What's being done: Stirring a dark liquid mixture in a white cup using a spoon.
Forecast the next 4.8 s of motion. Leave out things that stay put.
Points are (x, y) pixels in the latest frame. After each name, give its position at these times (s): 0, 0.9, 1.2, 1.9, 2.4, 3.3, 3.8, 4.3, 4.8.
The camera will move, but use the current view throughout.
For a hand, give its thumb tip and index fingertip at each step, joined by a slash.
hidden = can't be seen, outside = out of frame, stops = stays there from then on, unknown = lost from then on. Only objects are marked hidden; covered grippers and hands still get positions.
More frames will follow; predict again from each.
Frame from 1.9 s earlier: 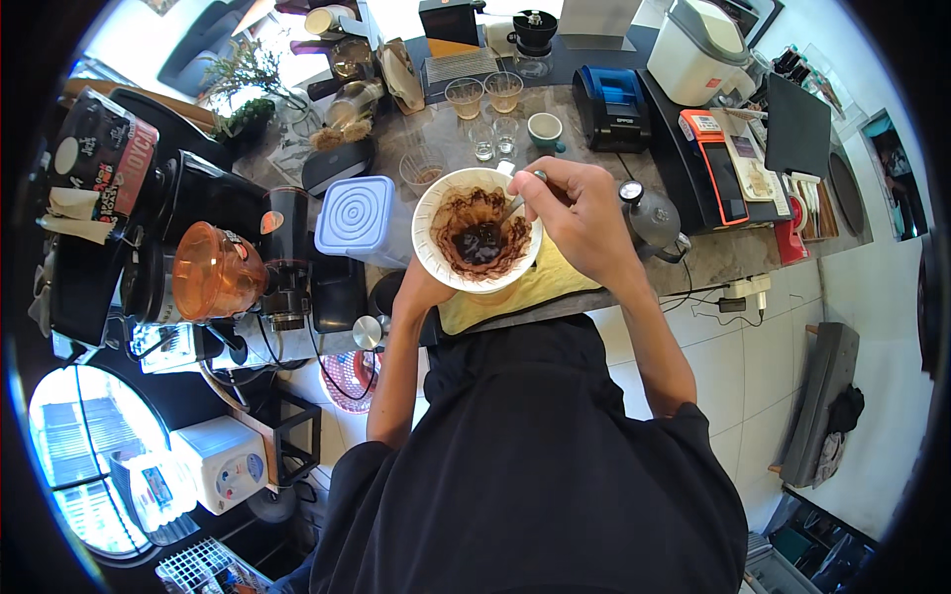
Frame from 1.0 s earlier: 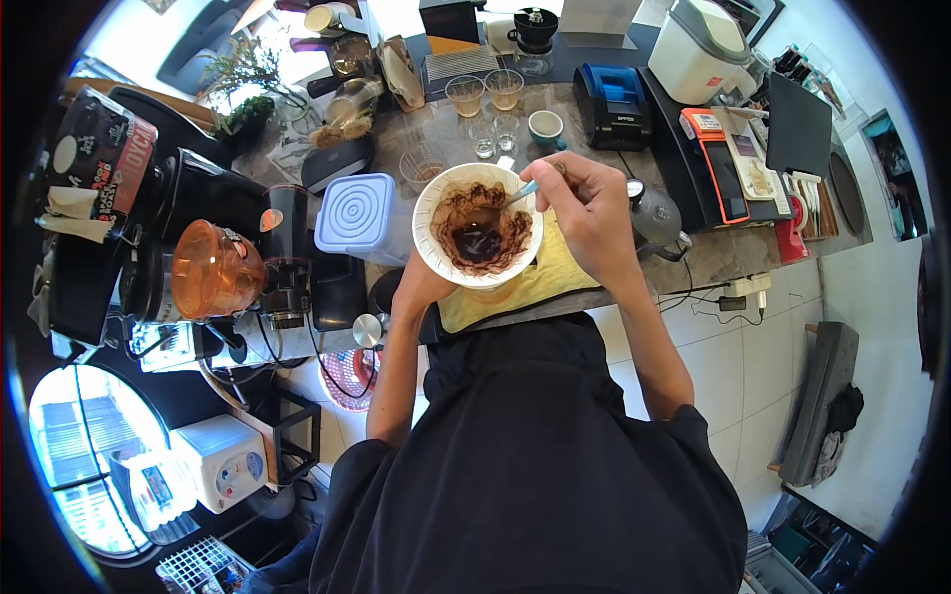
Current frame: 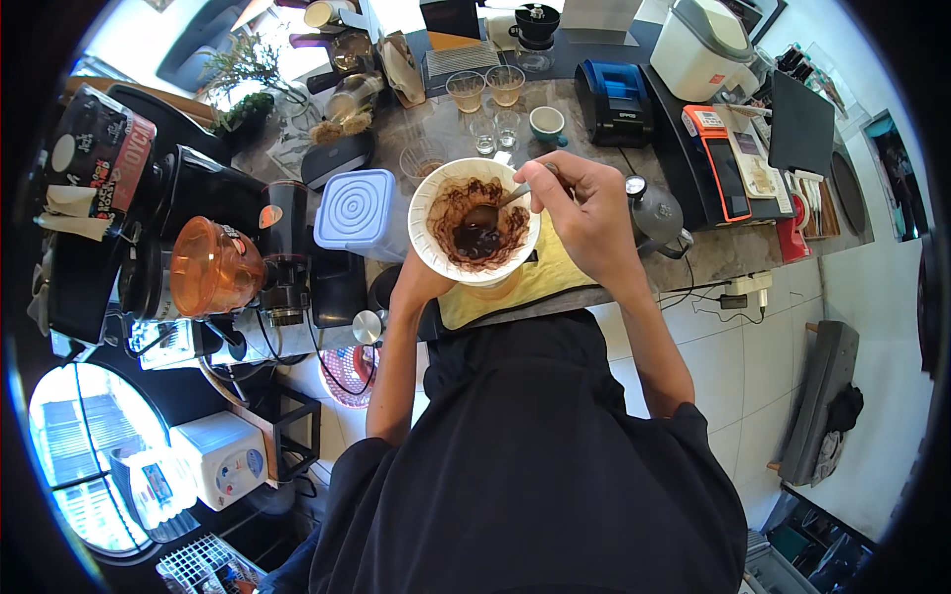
white coffee dripper cup with paper filter: (474, 221) (470, 224) (467, 224) (465, 225) (471, 230) (489, 237) (486, 240) stops
metal spoon: (505, 199) (504, 208) (503, 206) (505, 199) (501, 196) (514, 205) (522, 227) (516, 219) (515, 232)
left hand: (490, 261)/(472, 199) (486, 264)/(470, 206) (485, 263)/(468, 206) (482, 266)/(467, 212) (486, 267)/(465, 211) (492, 267)/(469, 211) (498, 281)/(464, 209) stops
right hand: (527, 176)/(522, 183) (520, 179)/(512, 191) (516, 181)/(513, 189) (520, 177)/(516, 187) (533, 164)/(521, 179) (539, 171)/(530, 185) (561, 177)/(545, 195) (540, 187)/(530, 201) (548, 194)/(535, 209)

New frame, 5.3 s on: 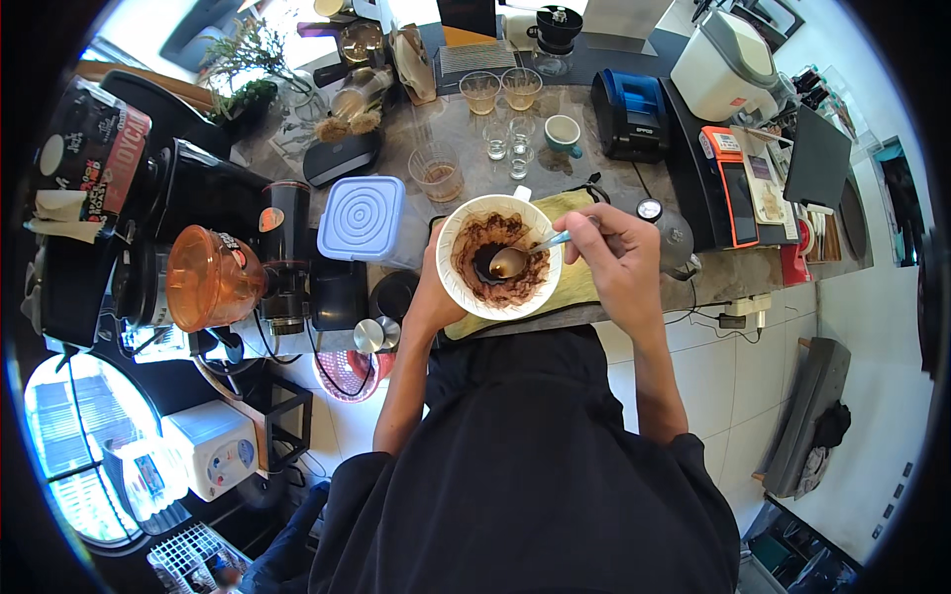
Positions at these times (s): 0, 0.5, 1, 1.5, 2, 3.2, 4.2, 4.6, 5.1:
white coffee dripper cup with paper filter: (499, 257) (496, 250) (497, 251) (499, 252) (506, 257) (505, 256) (477, 242) stops
metal spoon: (538, 248) (528, 256) (541, 228) (551, 229) (540, 241) (541, 240) (511, 226) (506, 241) (510, 247)
left hand: (510, 294)/(480, 222) (507, 285)/(474, 221) (507, 285)/(476, 222) (509, 287)/(476, 219) (507, 276)/(495, 229) (508, 290)/(493, 228) (493, 283)/(476, 225) stops
right hand: (567, 221)/(555, 229) (533, 258)/(542, 249) (564, 223)/(573, 219) (577, 226)/(584, 224) (550, 239)/(554, 228) (575, 225)/(571, 192) (518, 214)/(524, 206) (511, 219)/(524, 215) (518, 229)/(528, 224)

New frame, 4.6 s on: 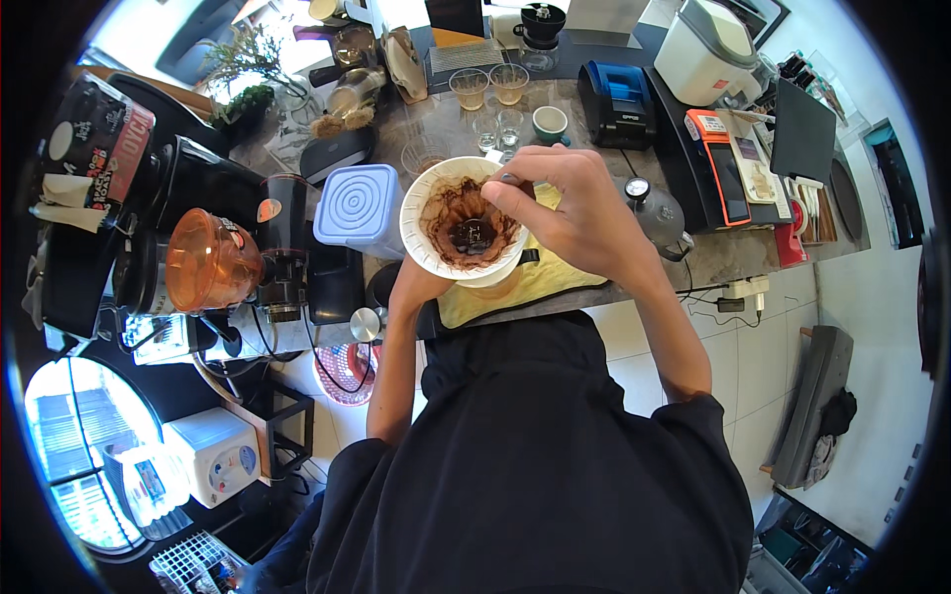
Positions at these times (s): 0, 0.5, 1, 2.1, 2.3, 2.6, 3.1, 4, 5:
metal spoon: (493, 211) (497, 216) (498, 213) (504, 203) (505, 194) (505, 195) (505, 197) (509, 208) (516, 200)
right hand: (497, 188)/(510, 187) (504, 196)/(515, 195) (502, 189)/(512, 188) (521, 173)/(525, 173) (518, 167)/(522, 164) (521, 166)/(520, 163) (518, 167)/(519, 164) (515, 180)/(522, 183) (536, 170)/(538, 175)

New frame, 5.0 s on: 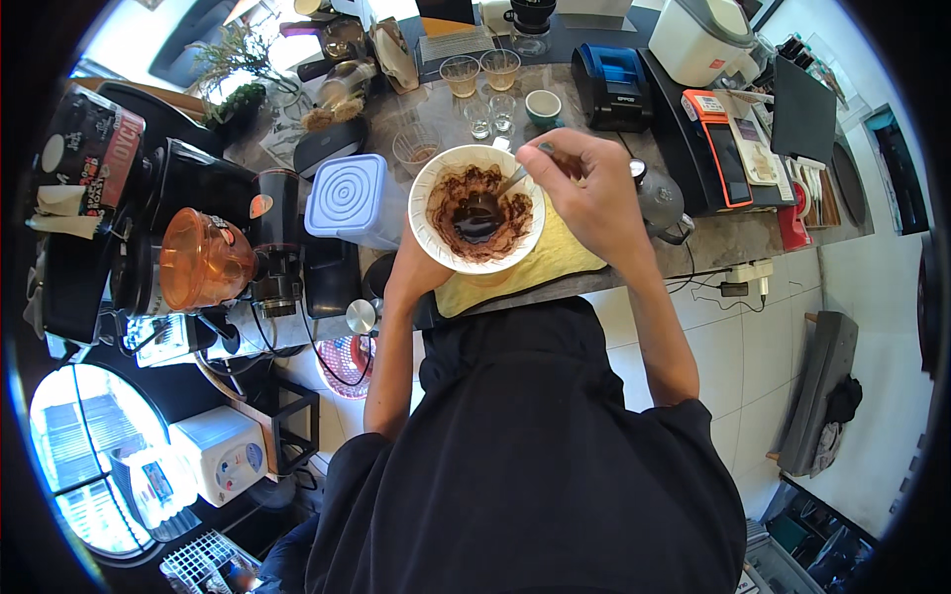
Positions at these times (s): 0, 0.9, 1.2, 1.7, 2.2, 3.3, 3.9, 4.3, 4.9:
white coffee dripper cup with paper filter: (475, 209) (476, 212) (480, 215) (472, 211) (465, 208) (492, 236) (497, 258) (502, 260) (499, 275)
metal spoon: (507, 184) (508, 187) (518, 184) (509, 173) (506, 173) (524, 210) (510, 224) (515, 227) (522, 239)
left hand: (492, 249)/(464, 186) (492, 255)/(464, 189) (495, 257)/(471, 194) (489, 254)/(469, 193) (482, 250)/(467, 193) (509, 268)/(481, 211) (511, 274)/(485, 231) (509, 263)/(495, 234) (498, 265)/(492, 247)
right hand: (526, 153)/(529, 158) (522, 161)/(521, 162) (550, 145)/(537, 159) (522, 145)/(522, 150) (533, 123)/(523, 143) (540, 193)/(538, 193) (526, 221)/(525, 219) (532, 224)/(527, 221) (547, 230)/(541, 235)

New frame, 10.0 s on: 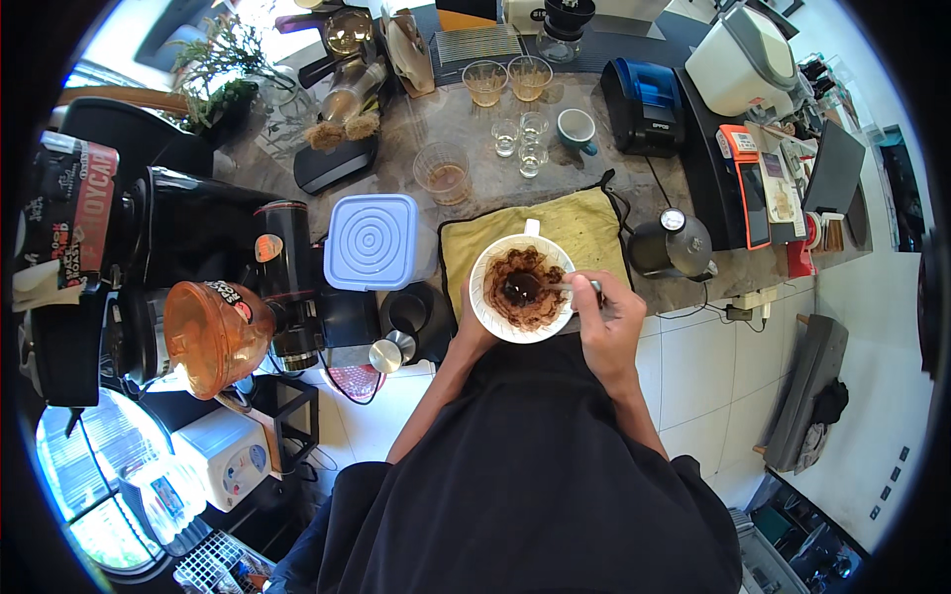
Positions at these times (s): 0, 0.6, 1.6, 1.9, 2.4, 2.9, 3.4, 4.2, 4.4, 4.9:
white coffee dripper cup with paper filter: (523, 288) (523, 288) (521, 287) (519, 287) (519, 287) (516, 287) (517, 284) (503, 269) (482, 258) (476, 244)
metal spoon: (559, 287) (559, 282) (557, 283) (556, 283) (553, 284) (553, 286) (561, 282) (550, 273) (545, 265) (544, 272)
left hand: (534, 299)/(523, 260) (532, 299)/(523, 259) (532, 300)/(522, 258) (532, 301)/(520, 259) (533, 304)/(519, 259) (532, 307)/(515, 262) (526, 301)/(512, 256) (523, 299)/(506, 250) (502, 291)/(495, 248) (504, 278)/(494, 240)
right hand: (575, 280)/(568, 279) (581, 279)/(573, 280) (577, 279)/(571, 278) (572, 280)/(567, 278) (571, 281)/(566, 281) (572, 283)/(567, 283) (584, 279)/(577, 277) (567, 259)/(558, 263) (568, 245)/(563, 244) (553, 249)/(552, 245)

